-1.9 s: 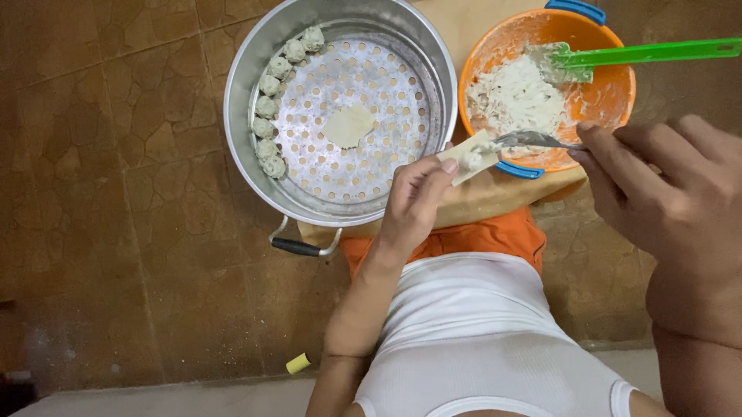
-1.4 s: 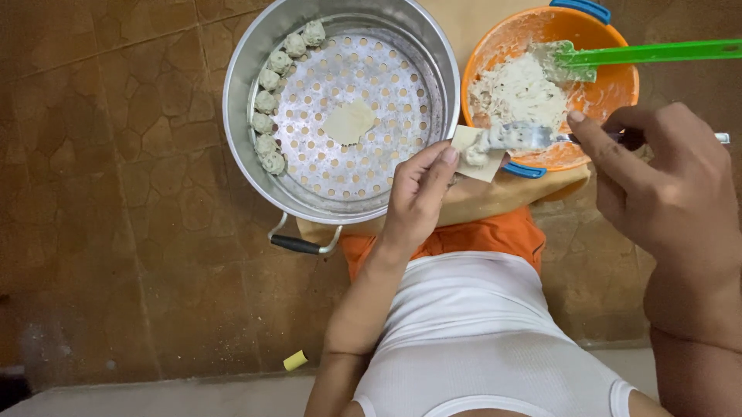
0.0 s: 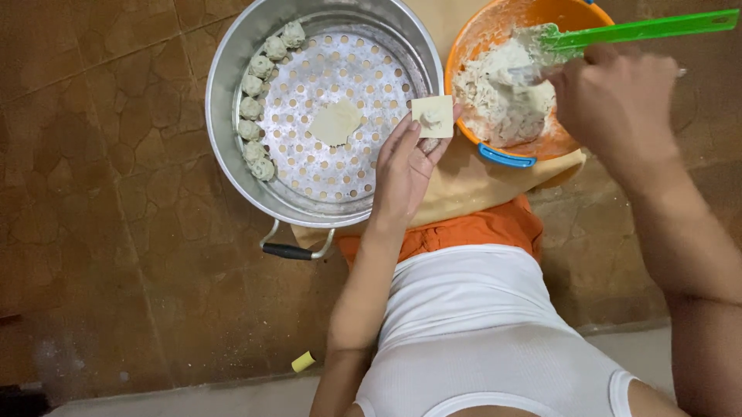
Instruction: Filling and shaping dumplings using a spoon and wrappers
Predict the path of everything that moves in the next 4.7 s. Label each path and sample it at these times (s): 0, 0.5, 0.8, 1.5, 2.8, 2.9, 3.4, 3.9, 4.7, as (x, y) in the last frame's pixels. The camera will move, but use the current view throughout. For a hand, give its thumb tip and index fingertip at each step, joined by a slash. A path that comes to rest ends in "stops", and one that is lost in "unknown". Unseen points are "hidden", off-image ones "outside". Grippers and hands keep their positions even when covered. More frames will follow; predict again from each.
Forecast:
square dumpling wrapper with filling: (432, 117) (436, 117) (437, 116) (433, 117) (410, 129) (411, 131) (417, 132) (421, 139) (419, 146)
metal fork: (547, 73) (529, 80) (529, 74) (551, 75) (502, 109) (504, 112) (506, 122) (511, 119) (514, 122)
left hand: (421, 124)/(436, 99) (423, 125)/(443, 99) (422, 124)/(440, 99) (420, 123)/(437, 100) (394, 145)/(399, 101) (397, 147)/(406, 103) (405, 153)/(432, 169) (402, 155)/(405, 192) (392, 148)/(427, 127)
right hand: (546, 76)/(580, 85) (520, 80)/(533, 88) (522, 78)/(525, 80) (549, 74)/(547, 71) (535, 94)/(495, 100) (539, 96)/(499, 99) (559, 103)/(515, 105) (510, 130)/(505, 96) (561, 106)/(515, 110)

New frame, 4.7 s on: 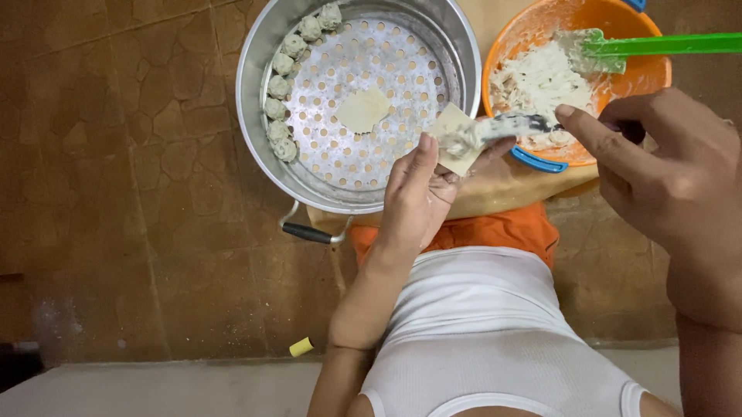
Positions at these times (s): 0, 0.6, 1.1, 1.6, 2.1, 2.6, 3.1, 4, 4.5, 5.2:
square dumpling wrapper with filling: (456, 140) (460, 140) (456, 142) (465, 135) (469, 144) (466, 137) (466, 140) (461, 135) (473, 135) (460, 139)
metal fork: (558, 125) (564, 132) (562, 138) (571, 133) (565, 127) (579, 122) (562, 118) (571, 129) (585, 116) (572, 119)
left hand: (428, 139)/(466, 122) (439, 143)/(435, 186) (442, 156)/(467, 178) (445, 151)/(430, 182) (444, 148)/(460, 162) (441, 146)/(469, 134) (436, 140)/(458, 153) (437, 145)/(456, 151) (452, 158)/(476, 139) (433, 137)/(471, 116)
right hand: (609, 113)/(561, 112) (616, 120)/(573, 108) (620, 128)/(565, 124) (593, 120)/(575, 107) (581, 120)/(569, 103) (597, 120)/(594, 102) (637, 120)/(568, 101) (646, 130)/(586, 116) (668, 131)/(601, 96) (653, 127)/(588, 106)

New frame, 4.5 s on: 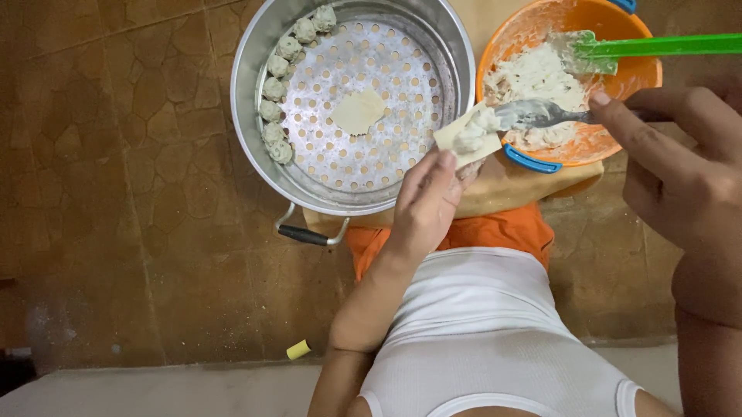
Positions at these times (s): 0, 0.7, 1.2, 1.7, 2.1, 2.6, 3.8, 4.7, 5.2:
square dumpling wrapper with filling: (468, 136) (455, 139) (469, 151) (453, 143) (468, 144) (459, 142) (475, 145) (479, 143) (458, 135)
metal fork: (580, 116) (566, 119) (572, 126) (574, 137) (581, 132) (581, 127) (585, 127) (587, 133) (599, 136)
left hand: (448, 159)/(472, 139) (428, 137)/(466, 117) (445, 156)/(472, 174) (427, 144)/(457, 135) (440, 153)/(470, 149) (427, 140)/(468, 124) (452, 153)/(461, 168) (456, 140)/(502, 113) (433, 125)/(480, 100)
right hand: (661, 130)/(595, 96) (647, 126)/(582, 106) (655, 118)/(585, 109) (642, 135)/(586, 119) (635, 125)/(604, 115) (638, 134)/(598, 110) (632, 117)/(611, 119) (656, 122)/(608, 120) (646, 126)/(630, 102)

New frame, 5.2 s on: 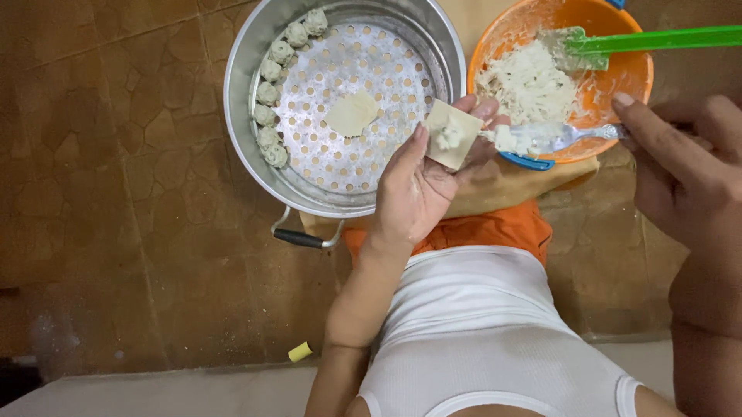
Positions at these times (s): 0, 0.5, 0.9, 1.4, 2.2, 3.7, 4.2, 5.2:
square dumpling wrapper with filling: (450, 136) (441, 130) (429, 128) (435, 132) stops
metal fork: (591, 132) (615, 103) (580, 100) (531, 86) (536, 82) (571, 65) (576, 60) (512, 117)
left hand: (425, 126)/(471, 100) (414, 124)/(454, 88) (413, 115)/(443, 92) (423, 121)/(451, 99) stops
right hand: (637, 122)/(621, 98) (648, 105)/(643, 76) (593, 91)/(623, 111) (570, 92)/(563, 100) (543, 80)/(550, 82) (583, 65)/(595, 68) (593, 59)/(601, 65) (521, 110)/(532, 114)

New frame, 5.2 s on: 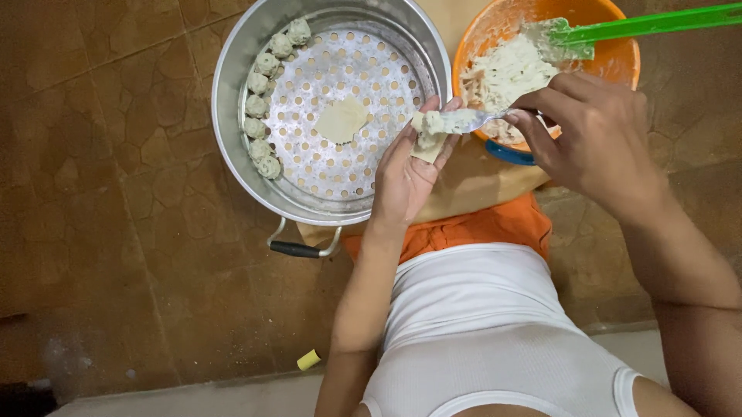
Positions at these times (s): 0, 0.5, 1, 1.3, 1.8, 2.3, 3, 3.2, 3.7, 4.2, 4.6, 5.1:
square dumpling wrapper with filling: (428, 137) (417, 133) (413, 131) (409, 132) (415, 131) (407, 132) (408, 138) (402, 138) (410, 142) (426, 134) (418, 132) (427, 135)
metal fork: (501, 115) (506, 123) (496, 118) (493, 122) (487, 121) (489, 120) (484, 118) (483, 128) (497, 122) (505, 118) (512, 126) (527, 118)
left hand: (414, 129)/(437, 99) (401, 125)/(424, 93) (397, 128)/(408, 87) (391, 128)/(401, 88) (410, 137)/(430, 96) (400, 133)/(427, 98) (391, 130)/(425, 96) (384, 128)/(419, 93) (387, 136)/(434, 101) (412, 143)/(427, 123) (396, 134)/(420, 97) (405, 145)/(435, 113)
right hand: (510, 108)/(521, 110) (511, 120)/(524, 119) (541, 103)/(512, 114) (506, 116)/(502, 106) (541, 112)/(502, 117) (540, 114)/(501, 121) (559, 127)/(501, 115) (555, 141)/(493, 125) (560, 111)/(512, 112) (554, 106)/(531, 113) (563, 114)/(531, 121) (578, 106)/(545, 109)

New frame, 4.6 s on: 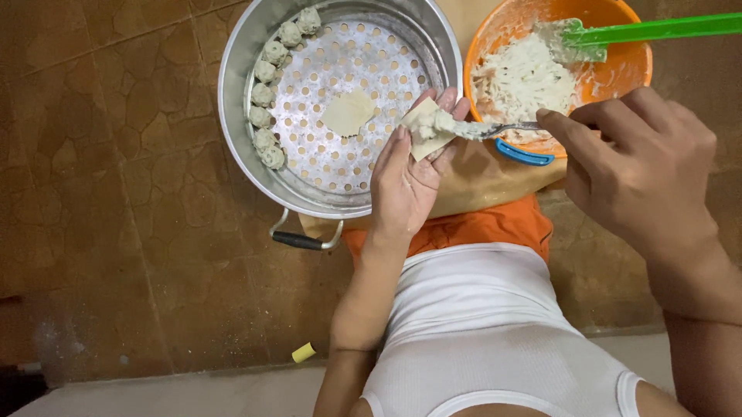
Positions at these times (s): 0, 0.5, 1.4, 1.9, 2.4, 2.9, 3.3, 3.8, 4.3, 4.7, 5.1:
square dumpling wrapper with filling: (428, 127) (438, 131) (434, 138) (442, 141) (442, 141) (446, 139) (442, 138) (453, 148) (448, 143) (457, 143) (448, 127)
metal fork: (524, 125) (540, 117) (543, 122) (535, 131) (551, 122) (556, 116) (556, 118) (563, 126) (563, 131) (568, 124) (624, 96)
left hand: (406, 129)/(431, 92) (416, 140)/(446, 109) (412, 138)/(445, 122) (420, 138)/(458, 116) (416, 138)/(451, 116) (420, 135)/(445, 123) (419, 131)/(450, 115) (429, 139)/(461, 116) (425, 138)/(456, 114) (435, 144)/(468, 114) (429, 133)/(455, 100)
right hand: (577, 115)/(543, 121) (593, 107)/(559, 109) (610, 114)/(553, 111) (607, 124)/(548, 119) (613, 111)/(560, 109) (614, 107)/(569, 100) (626, 110)/(570, 106) (600, 105)/(574, 103) (584, 121)/(574, 105) (587, 115)/(590, 113) (646, 99)/(642, 78)

